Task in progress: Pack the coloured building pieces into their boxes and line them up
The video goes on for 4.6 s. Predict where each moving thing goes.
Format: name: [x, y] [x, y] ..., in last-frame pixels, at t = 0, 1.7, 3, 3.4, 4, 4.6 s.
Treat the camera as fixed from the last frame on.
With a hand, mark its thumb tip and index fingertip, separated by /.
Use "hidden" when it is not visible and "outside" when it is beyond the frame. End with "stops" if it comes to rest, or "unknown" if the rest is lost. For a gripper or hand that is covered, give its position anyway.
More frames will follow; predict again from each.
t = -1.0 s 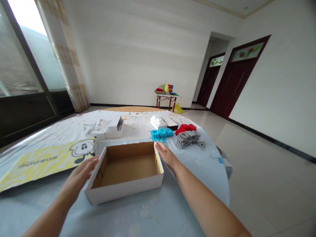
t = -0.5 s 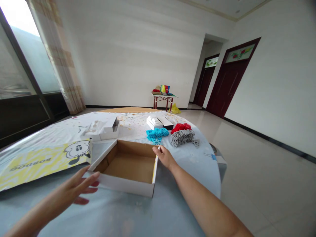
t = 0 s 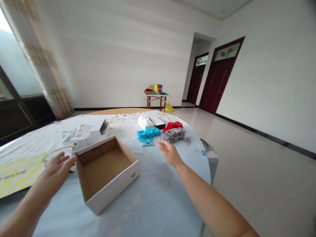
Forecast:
stack of grey building pieces: [174, 135] [159, 149] [136, 158] stops
small bunch of grey pieces: [187, 140] hidden [182, 148] [148, 141] [105, 181] [105, 181]
left hand: [76, 154]/[72, 150] [151, 153]/[147, 151] [63, 167]/[69, 162] [71, 165]/[76, 161] [72, 161]/[75, 155] [78, 160]/[86, 157]

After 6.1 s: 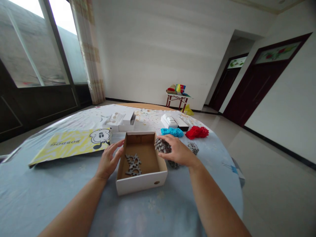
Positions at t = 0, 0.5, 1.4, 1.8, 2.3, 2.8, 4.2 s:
handful of grey building pieces: [162, 146] [147, 162] [147, 162] hidden hidden hidden hidden
handful of grey building pieces: hidden hidden [174, 152] [158, 147] [148, 165] [148, 165] hidden
handful of grey building pieces: hidden hidden hidden hidden hidden [183, 152] [163, 141]
right hand: [160, 155]/[156, 136] [174, 145]/[173, 132] [173, 161]/[169, 143] [156, 160]/[157, 134] [178, 148]/[175, 135] [189, 158]/[178, 145] [159, 153]/[159, 137]

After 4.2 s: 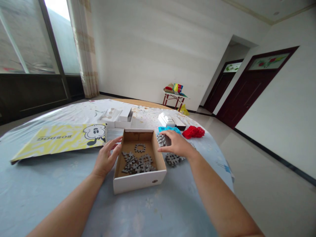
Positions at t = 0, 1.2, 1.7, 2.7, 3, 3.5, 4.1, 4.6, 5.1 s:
handful of grey building pieces: [162, 140] [136, 148] [136, 148] hidden hidden hidden hidden hidden hidden
handful of grey building pieces: hidden [188, 146] [188, 147] [149, 150] [146, 156] hidden hidden hidden hidden
right hand: [159, 151]/[158, 136] [186, 146]/[191, 139] [186, 149]/[190, 142] [151, 159]/[154, 137] [180, 145]/[179, 137] [185, 148]/[184, 147] [189, 148]/[191, 143] [188, 150]/[189, 145] [188, 152]/[188, 145]

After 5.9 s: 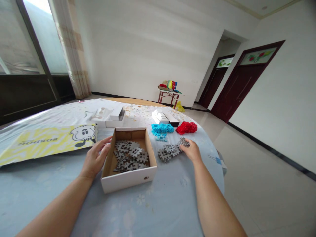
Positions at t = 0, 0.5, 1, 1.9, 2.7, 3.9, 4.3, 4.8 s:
handful of grey building pieces: [183, 144] [159, 134] [139, 142] hidden hidden hidden hidden hidden
handful of grey building pieces: hidden hidden hidden [169, 151] [178, 147] [135, 153] hidden hidden
right hand: [181, 145]/[184, 139] [156, 139]/[157, 128] [163, 135]/[164, 129] [167, 154]/[166, 145] [176, 148]/[176, 145] [166, 145]/[165, 137] [169, 154]/[168, 143] [174, 153]/[173, 143]

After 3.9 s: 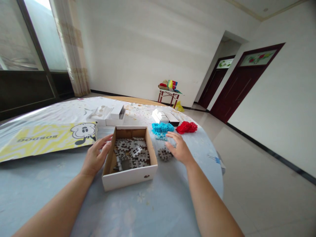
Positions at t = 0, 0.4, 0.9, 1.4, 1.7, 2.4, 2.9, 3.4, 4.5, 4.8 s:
handful of grey building pieces: hidden [171, 149] [176, 148] [173, 149] [173, 149] [176, 142] [131, 149] hidden hidden hidden
right hand: [167, 145]/[166, 136] [169, 153]/[169, 143] [174, 153]/[173, 142] [173, 155]/[170, 144] [173, 155]/[170, 145] [173, 148]/[172, 135] [137, 157]/[139, 132] [165, 150]/[165, 140] [165, 165]/[162, 150] [164, 157]/[165, 143]

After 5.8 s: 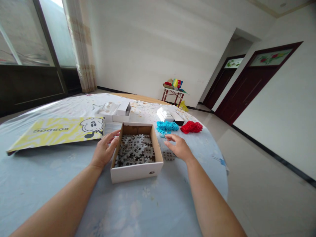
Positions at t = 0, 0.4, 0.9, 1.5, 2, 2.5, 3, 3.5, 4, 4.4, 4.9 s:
handful of grey building pieces: [169, 156] [169, 155] [170, 155] [172, 138] [139, 153] hidden hidden hidden hidden hidden hidden
handful of grey building pieces: hidden hidden hidden hidden hidden [177, 151] [171, 149] [167, 149] [142, 132] [138, 141] hidden
right hand: [166, 143]/[164, 137] [171, 163]/[164, 149] [174, 162]/[165, 150] [169, 145]/[171, 131] [161, 147]/[161, 134] [186, 159]/[174, 145] [172, 157]/[167, 144] [167, 155]/[165, 142] [139, 141]/[142, 122] [166, 135]/[166, 128] [182, 148]/[186, 140]

